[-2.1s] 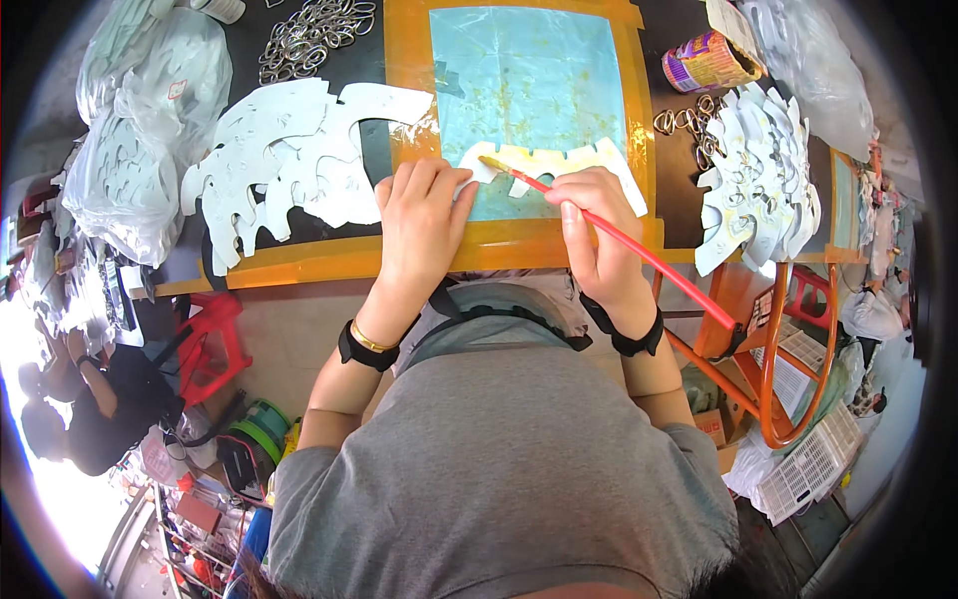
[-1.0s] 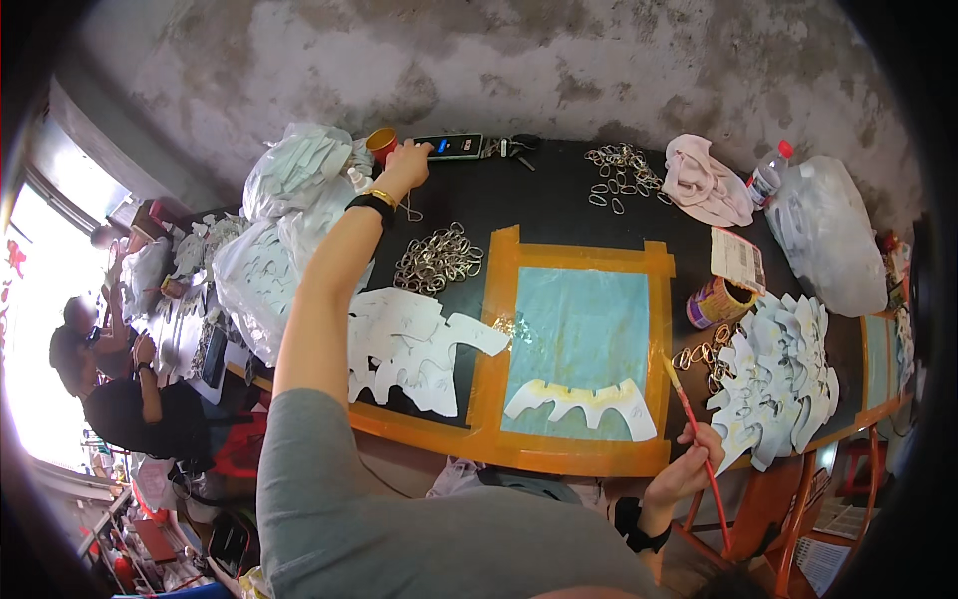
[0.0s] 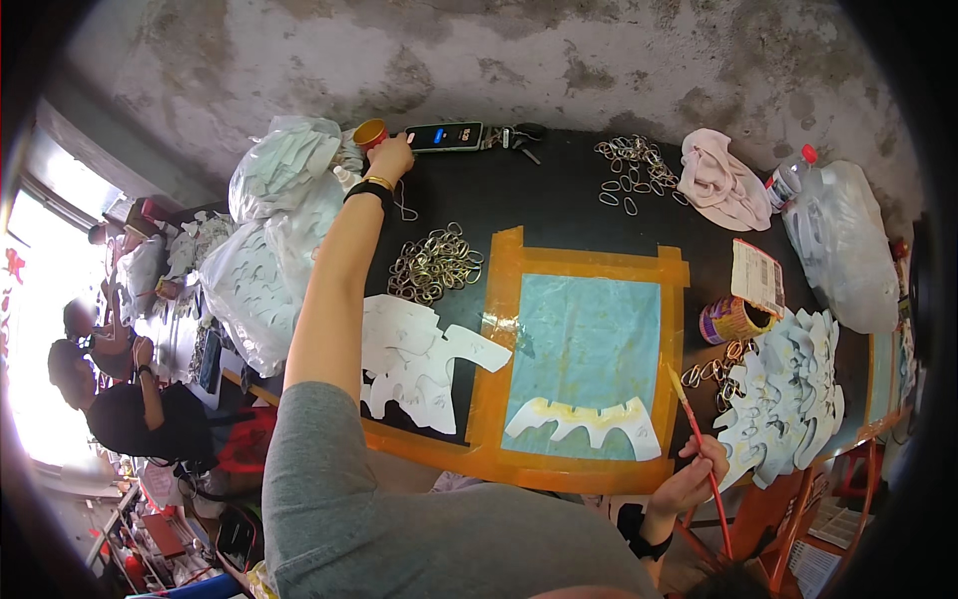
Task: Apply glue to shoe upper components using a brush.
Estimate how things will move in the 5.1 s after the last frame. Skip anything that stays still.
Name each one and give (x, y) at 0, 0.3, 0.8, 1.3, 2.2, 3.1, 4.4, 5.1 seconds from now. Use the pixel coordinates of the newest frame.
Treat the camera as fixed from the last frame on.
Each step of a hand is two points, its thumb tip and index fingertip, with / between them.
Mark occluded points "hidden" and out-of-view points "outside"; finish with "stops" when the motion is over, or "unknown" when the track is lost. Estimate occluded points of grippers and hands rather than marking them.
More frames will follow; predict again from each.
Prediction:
red-handled glue brush: (702, 446) (704, 459) (700, 462) (696, 473) (803, 448) (824, 392) (802, 361) (802, 361)
white scalloped shoe upper piece: (585, 418) (585, 418) (585, 418) (607, 405) (597, 390) (597, 390) (597, 390) (599, 371)
oval metal ring: hidden hidden hidden hidden hidden hidden (579, 352) (589, 326)
left hand: (405, 156)/(403, 135) (410, 162)/(406, 136) (484, 370)/(472, 362) (543, 393)/(527, 394) (293, 530)/(72, 413) (433, 322)/(434, 320) (570, 345)/(568, 342) (562, 384)/(569, 362)
right hand: (705, 460)/(704, 443) (706, 467)/(704, 451) (712, 471)/(708, 451) (714, 479)/(708, 462) (804, 424)/(794, 420) (822, 368)/(817, 357) (637, 397)/(629, 370) (595, 317)/(591, 308)

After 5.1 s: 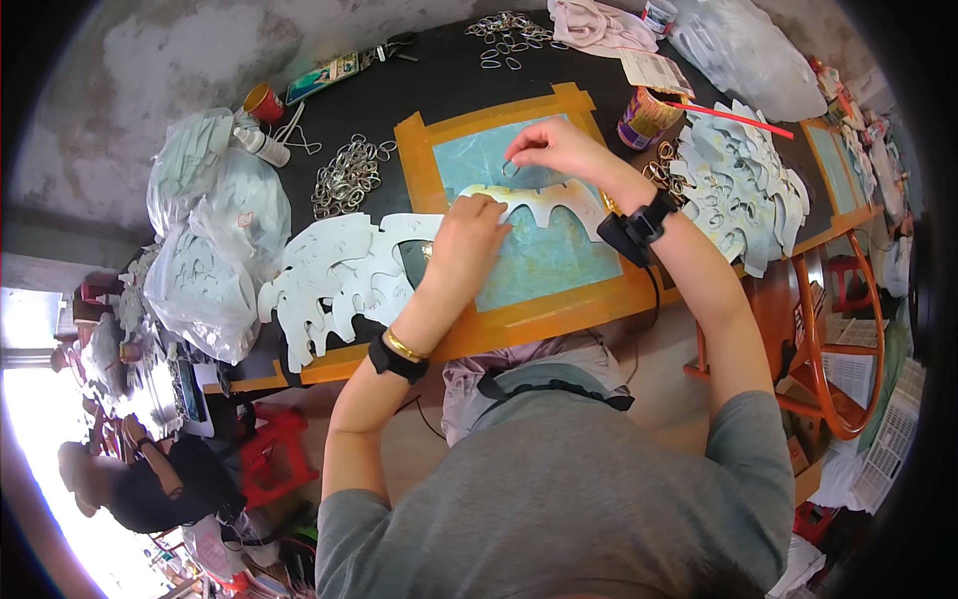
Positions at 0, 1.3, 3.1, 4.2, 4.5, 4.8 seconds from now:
oval metal ring: hidden hidden (468, 157) (485, 184) stops
left hand: (508, 230)/(505, 205) (508, 238)/(505, 213) (469, 163)/(460, 165) (475, 209)/(479, 198) stops
right hand: (513, 157)/(505, 153) (507, 184)/(507, 175) (474, 151)/(471, 150) (483, 174)/(484, 174) stops

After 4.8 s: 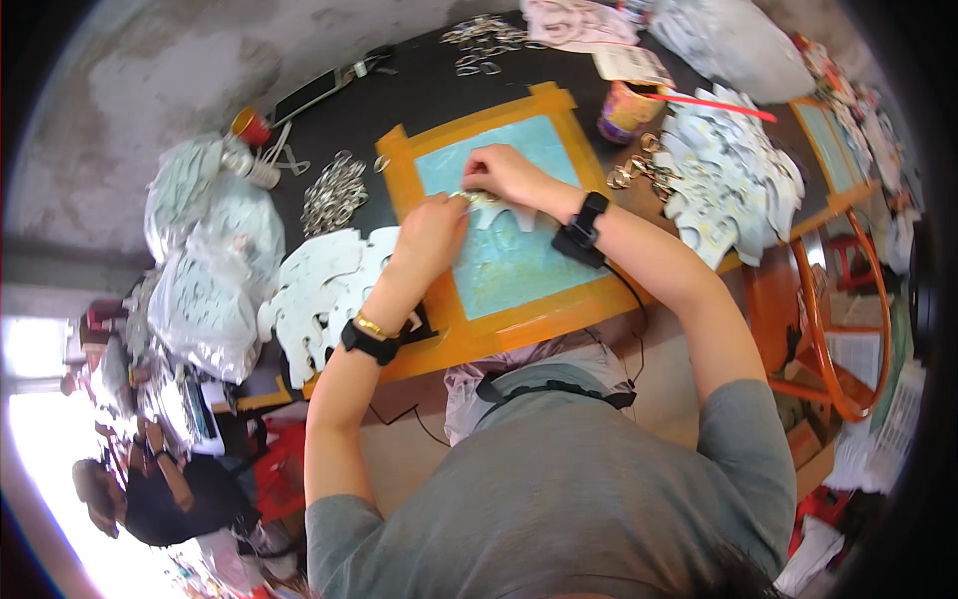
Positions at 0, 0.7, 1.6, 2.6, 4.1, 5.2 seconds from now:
oval metal ring: hidden (615, 178) (518, 193) (519, 193) (481, 127) (481, 127)
left hand: (463, 218)/(467, 204) (553, 252)/(553, 237) (509, 241)/(513, 229) (511, 240)/(522, 218) (527, 239)/(535, 222) (530, 235)/(544, 212)
right hand: (462, 185)/(470, 180) (613, 177)/(614, 163) (513, 186)/(511, 181) (513, 188)/(518, 179) (538, 176)/(536, 176) (539, 180)/(540, 177)

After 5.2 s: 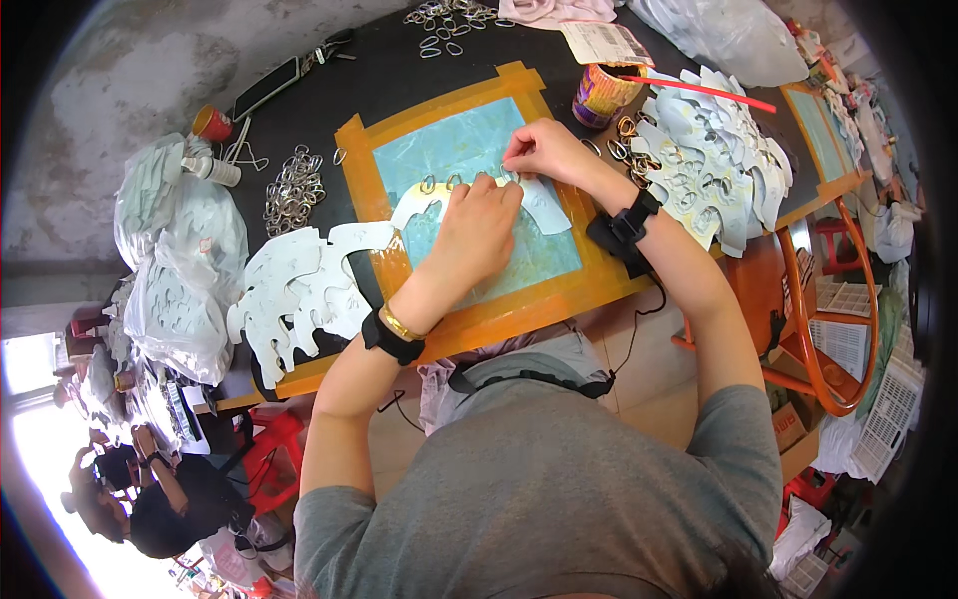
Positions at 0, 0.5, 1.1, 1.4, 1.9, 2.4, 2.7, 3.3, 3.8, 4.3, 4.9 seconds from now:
red-handled glue brush: (704, 90) (704, 90) (704, 90) (704, 90) (704, 90) (704, 90) (704, 90) (704, 90) (725, 65) (702, 119) (698, 161)
white scalloped shoe upper piece: (476, 190) (478, 188) (477, 186) (481, 170) (451, 113) (439, 123) stops
white scalloped shoe upper piece: hidden hidden hidden hidden (284, 276) (267, 274) (417, 262) (495, 234) stops
oval metal ring: (510, 174) (469, 109) stops
left hand: (497, 228)/(512, 203) (395, 200)/(385, 199) (414, 205)/(404, 190) (421, 200)/(410, 186) (303, 253)/(291, 244) (286, 273)/(275, 262) (405, 254)/(401, 243) (469, 315)/(467, 269) (457, 319)/(450, 278) stops
right hand: (507, 168)/(509, 165) (549, 172)/(546, 165) (538, 173)/(529, 156) (537, 145)/(530, 131) (507, 102)/(506, 94) (492, 154)/(482, 142) (439, 257)/(421, 216) (641, 129)/(649, 99) (689, 57)/(683, 63) (724, 124)/(709, 119) (701, 171)/(694, 157)

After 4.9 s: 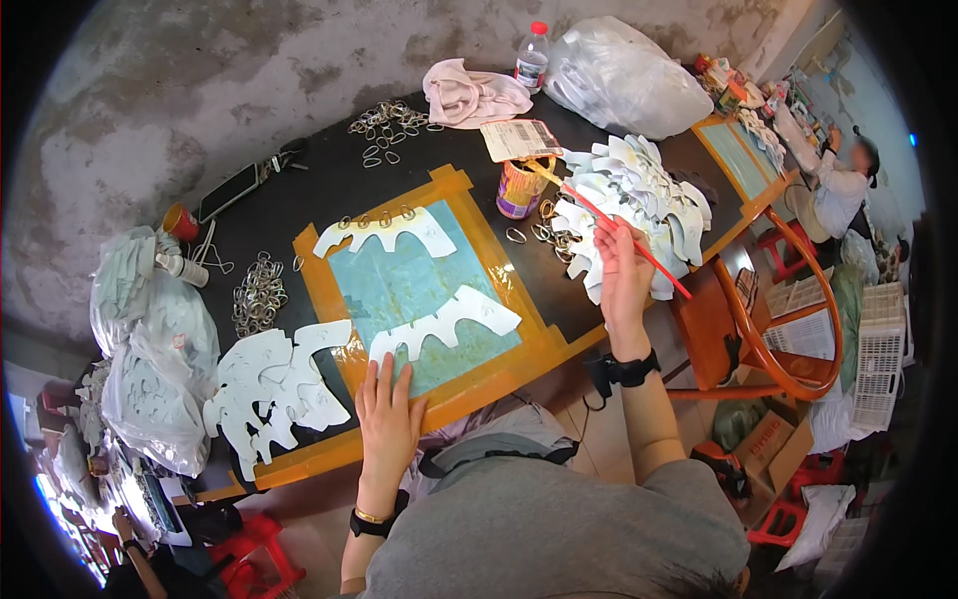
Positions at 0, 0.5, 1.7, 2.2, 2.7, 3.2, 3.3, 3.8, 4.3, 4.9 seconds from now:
red-handled glue brush: (611, 225) (604, 236) (634, 195) (629, 204) (465, 346) (452, 351) (453, 351) (453, 350) (457, 318) (471, 340)
right hand: (616, 232)/(609, 221) (607, 225)/(606, 209) (643, 200)/(633, 187) (650, 205)/(627, 189) (460, 344)/(456, 335) (440, 350)/(434, 343) (439, 351)/(433, 344) (438, 348)/(434, 341) (460, 318)/(459, 313) (479, 342)/(471, 332)

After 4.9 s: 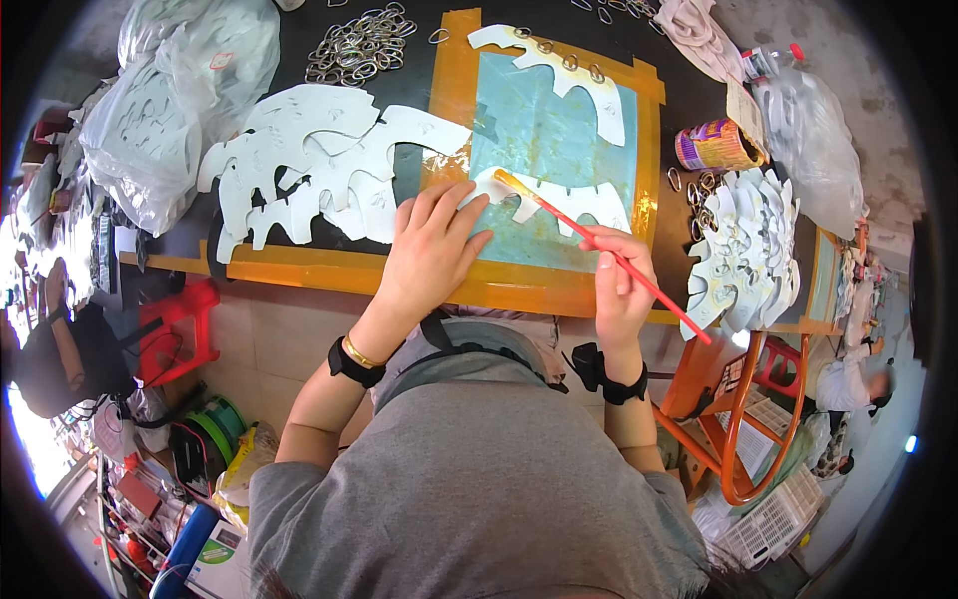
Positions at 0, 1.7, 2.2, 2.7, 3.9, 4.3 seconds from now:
red-handled glue brush: (605, 249) (607, 238) (612, 236) (607, 247) (586, 281) (600, 274)
right hand: (600, 254)/(599, 238) (587, 232)/(587, 223) (593, 233)/(593, 225) (582, 239)/(583, 229) (563, 272)/(564, 263) (581, 269)/(585, 259)

